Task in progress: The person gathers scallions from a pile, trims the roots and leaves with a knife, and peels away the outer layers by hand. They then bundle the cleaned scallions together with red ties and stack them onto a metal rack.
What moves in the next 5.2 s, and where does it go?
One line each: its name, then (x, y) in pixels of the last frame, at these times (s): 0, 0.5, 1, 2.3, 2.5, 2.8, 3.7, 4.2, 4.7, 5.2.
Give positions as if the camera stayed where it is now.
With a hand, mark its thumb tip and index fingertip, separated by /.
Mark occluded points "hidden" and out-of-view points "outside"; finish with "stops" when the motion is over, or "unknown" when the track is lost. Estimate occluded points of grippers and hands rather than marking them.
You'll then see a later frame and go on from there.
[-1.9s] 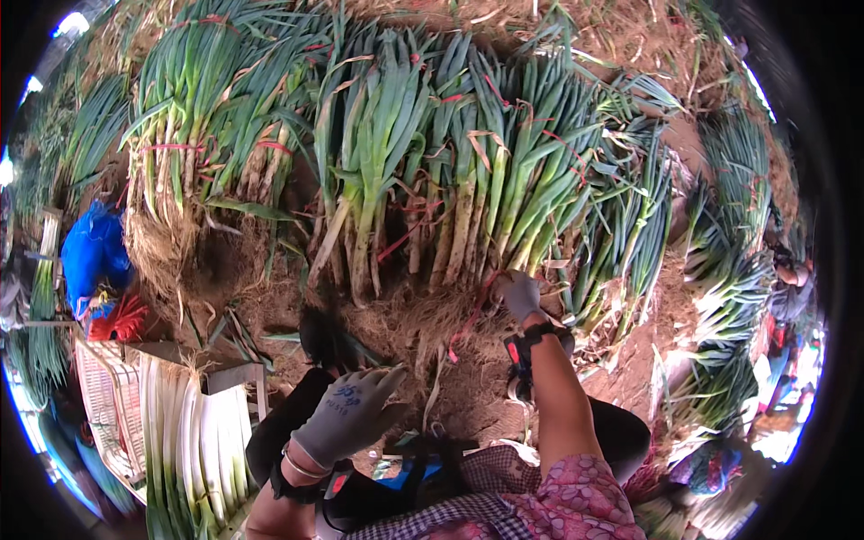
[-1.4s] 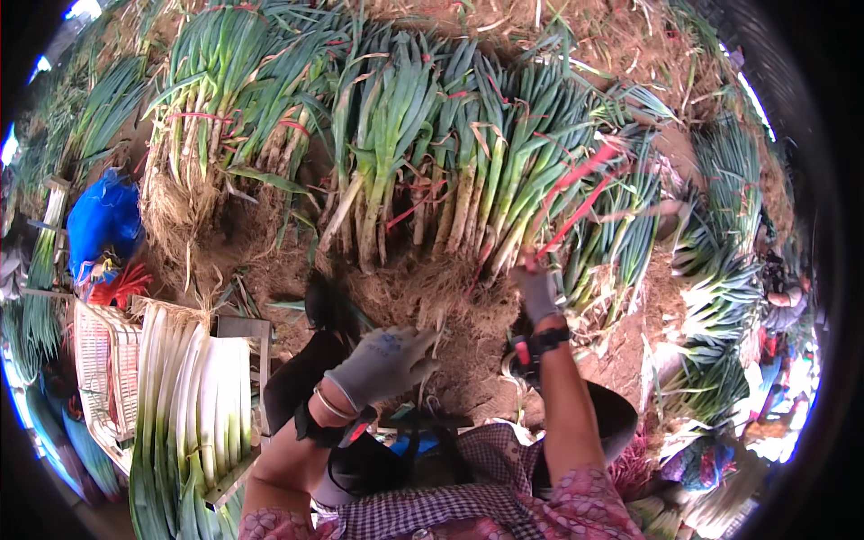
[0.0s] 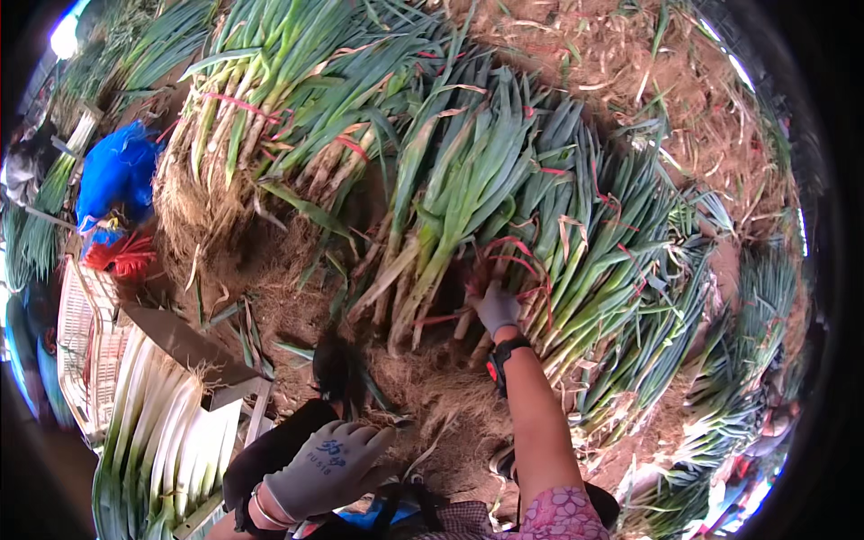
bunch of red plastic ties: (502, 266) (720, 228) (602, 179) (661, 317) (708, 460) (690, 269) (568, 123) (725, 236) (695, 520) outside
left hand: (394, 470)/(397, 432) (443, 314)/(440, 268) (442, 266)/(423, 234) (435, 263)/(417, 229) (441, 264)/(426, 232) (443, 267)/(429, 235) (442, 271)/(431, 240) (455, 263)/(437, 228) (527, 460)/(535, 438) outside
right hand: (476, 293)/(491, 278) (712, 237)/(700, 242) (583, 199)/(592, 192) (667, 335)/(662, 334) (734, 438)/(731, 439) (676, 275)/(677, 270) (560, 135)/(553, 141) (714, 252)/(696, 258) (681, 484)/(668, 478) outside

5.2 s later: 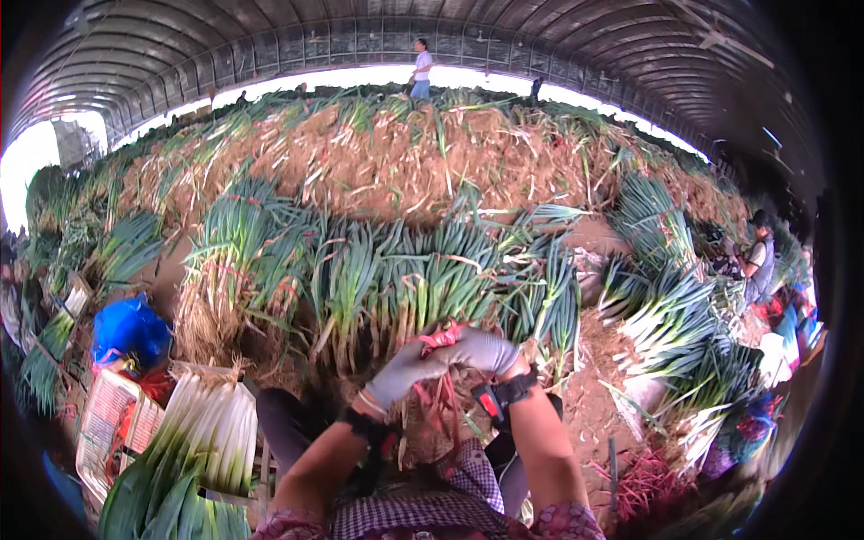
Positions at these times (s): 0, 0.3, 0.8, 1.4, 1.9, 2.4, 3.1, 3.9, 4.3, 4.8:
bunch of red plastic ties: (440, 348) (459, 342) (420, 285) (364, 375) (527, 339) (673, 400) (628, 468) stops
long scallion: hidden hidden hidden hidden hidden hidden hidden (420, 306) (405, 308) (361, 313)
left hand: (450, 367)/(457, 331) (464, 370)/(470, 362) (419, 291)/(421, 293) (360, 350)/(357, 346) (499, 363)/(514, 331) (591, 418)/(607, 389) (376, 482)/(375, 479) (343, 333)/(350, 333) (364, 340)/(370, 341) (361, 321)/(367, 319)
right hand: (434, 355)/(436, 360) (454, 329)/(447, 325) (433, 366)/(426, 355) (395, 345)/(396, 344) (522, 344)/(521, 337) (656, 403)/(654, 394) (511, 341)/(511, 330) (401, 350)/(415, 349) (413, 365)/(406, 361) (415, 374)/(423, 358)

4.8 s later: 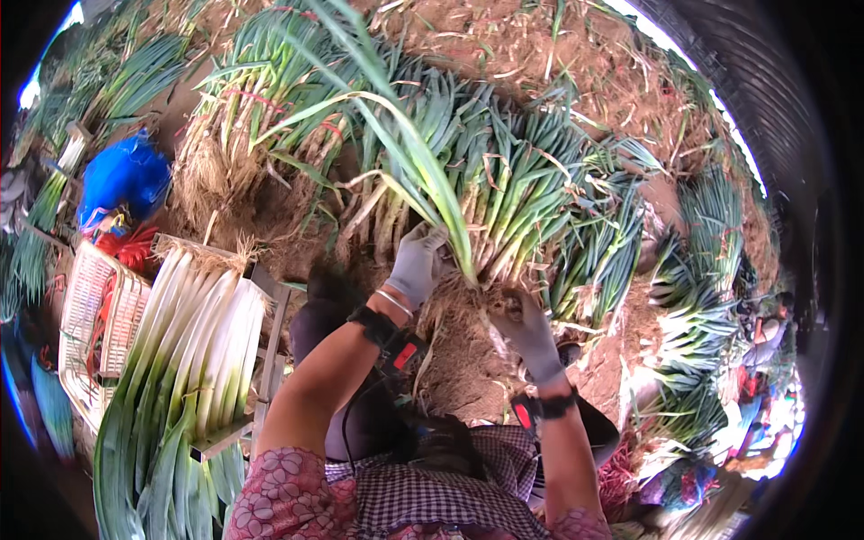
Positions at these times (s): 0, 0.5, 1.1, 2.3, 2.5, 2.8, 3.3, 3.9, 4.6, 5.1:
long scallion: (445, 209) (410, 211) (421, 190) (413, 215) (370, 200) (361, 202) (332, 198) (344, 196) (391, 214) (400, 254)
left hand: (444, 224)/(452, 221) (420, 213)/(417, 203) (418, 195)/(417, 186) (412, 194)/(420, 194) (361, 174)/(371, 176) (347, 177)/(364, 179) (329, 178)/(336, 180) (351, 180)/(354, 188) (408, 216)/(392, 203) (374, 219)/(382, 225)
right hand: (493, 318)/(505, 294) (430, 265)/(441, 264) (426, 291)/(435, 276) (415, 244)/(418, 233) (442, 335)/(449, 338) (418, 347)/(432, 308) (472, 394)/(472, 383) (477, 358)/(484, 336) (424, 330)/(429, 314) (443, 364)/(455, 332)

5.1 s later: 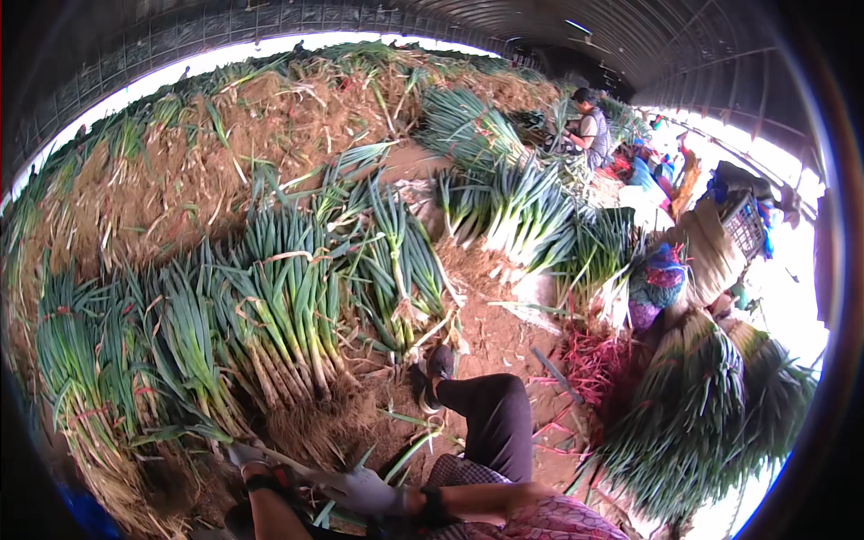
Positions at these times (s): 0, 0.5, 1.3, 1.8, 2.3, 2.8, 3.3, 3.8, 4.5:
long scallion: (243, 450) (231, 397) hidden hidden hidden hidden hidden hidden hidden
thick scallion: hidden hidden hidden hidden hidden hidden (285, 349) (298, 358) (221, 433)
left hand: (218, 435)/(225, 433) (215, 378)/(216, 371) (378, 499)/(372, 498) (369, 462)/(368, 461) (400, 497)/(396, 491) (357, 502)/(348, 499) (252, 444)/(247, 435) (276, 430)/(267, 420) (213, 430)/(218, 421)
right hand: (325, 497)/(311, 470) (325, 445)/(310, 415) (498, 412)/(501, 411) (416, 401)/(420, 401) (479, 442)/(477, 443) (385, 310)/(374, 309) (304, 396)/(312, 389) (330, 405)/(326, 401) (249, 451)/(250, 447)

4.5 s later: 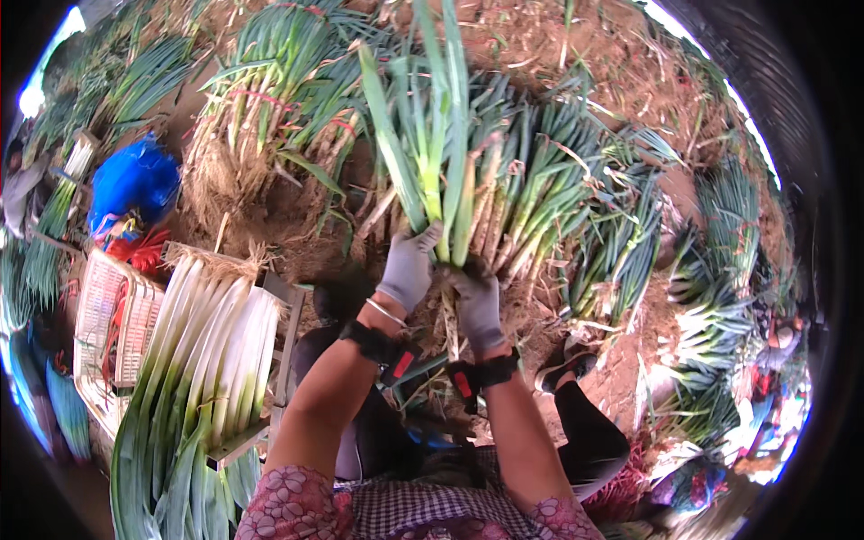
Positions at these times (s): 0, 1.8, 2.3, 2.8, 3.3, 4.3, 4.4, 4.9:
thick scallion: (437, 229) (434, 216) (404, 216) (395, 217) (401, 225) (403, 225) (409, 232) (291, 193)
left hand: (437, 221)/(444, 217) (446, 229)/(455, 215) (399, 203)/(418, 197) (402, 207)/(408, 213) (412, 216)/(415, 222) (416, 218)/(418, 222) (417, 218)/(423, 220) (334, 204)/(340, 211)
right hand: (446, 269)/(448, 266) (458, 272)/(455, 270) (438, 322)/(441, 304) (460, 360)/(451, 364) (474, 356)/(479, 341) (489, 386)/(500, 360) (452, 364)/(464, 337) (414, 271)/(417, 264)

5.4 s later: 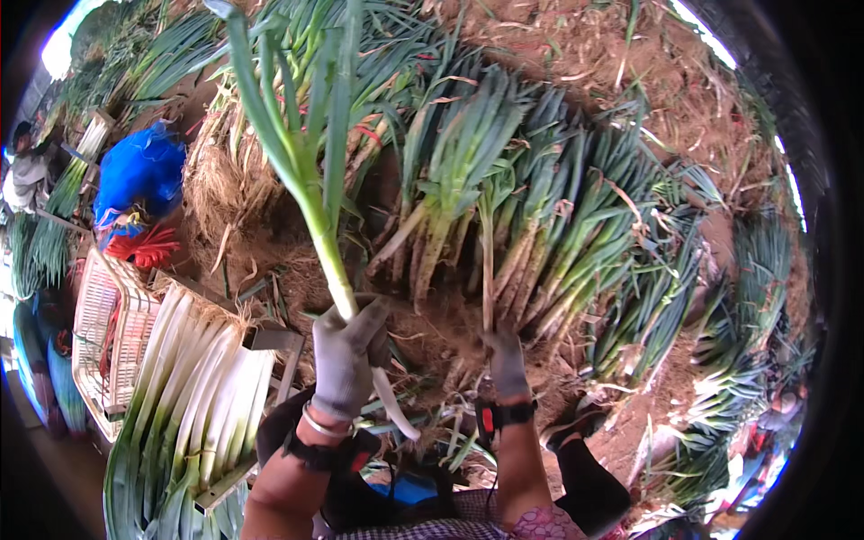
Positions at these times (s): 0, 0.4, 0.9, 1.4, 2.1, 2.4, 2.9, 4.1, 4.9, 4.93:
thick scallion: (331, 263) (475, 299) (503, 305) (461, 269) (401, 268) (433, 282) (429, 295) (376, 245) (452, 274) (437, 274)
scallion with a dry outer leaf: (487, 229) (537, 487) (531, 495) (437, 426) (388, 442) (405, 454) (403, 459) (358, 426) (431, 453) (414, 451)
left hand: (382, 301)/(392, 308) (498, 321)/(498, 331) (536, 362)/(538, 355) (486, 323)/(482, 300) (451, 311)/(458, 309) (471, 335)/(481, 307) (474, 364)/(491, 326) (423, 277)/(423, 273) (471, 344)/(473, 326) (468, 344)/(468, 328)
right hand: (481, 334)/(476, 330) (544, 504)/(534, 486) (527, 416)/(555, 393) (482, 366)/(495, 354) (461, 390)/(466, 372) (472, 390)/(476, 382) (491, 396)/(489, 392) (482, 462)/(490, 454) (449, 413)/(442, 415) (441, 421)/(435, 424)

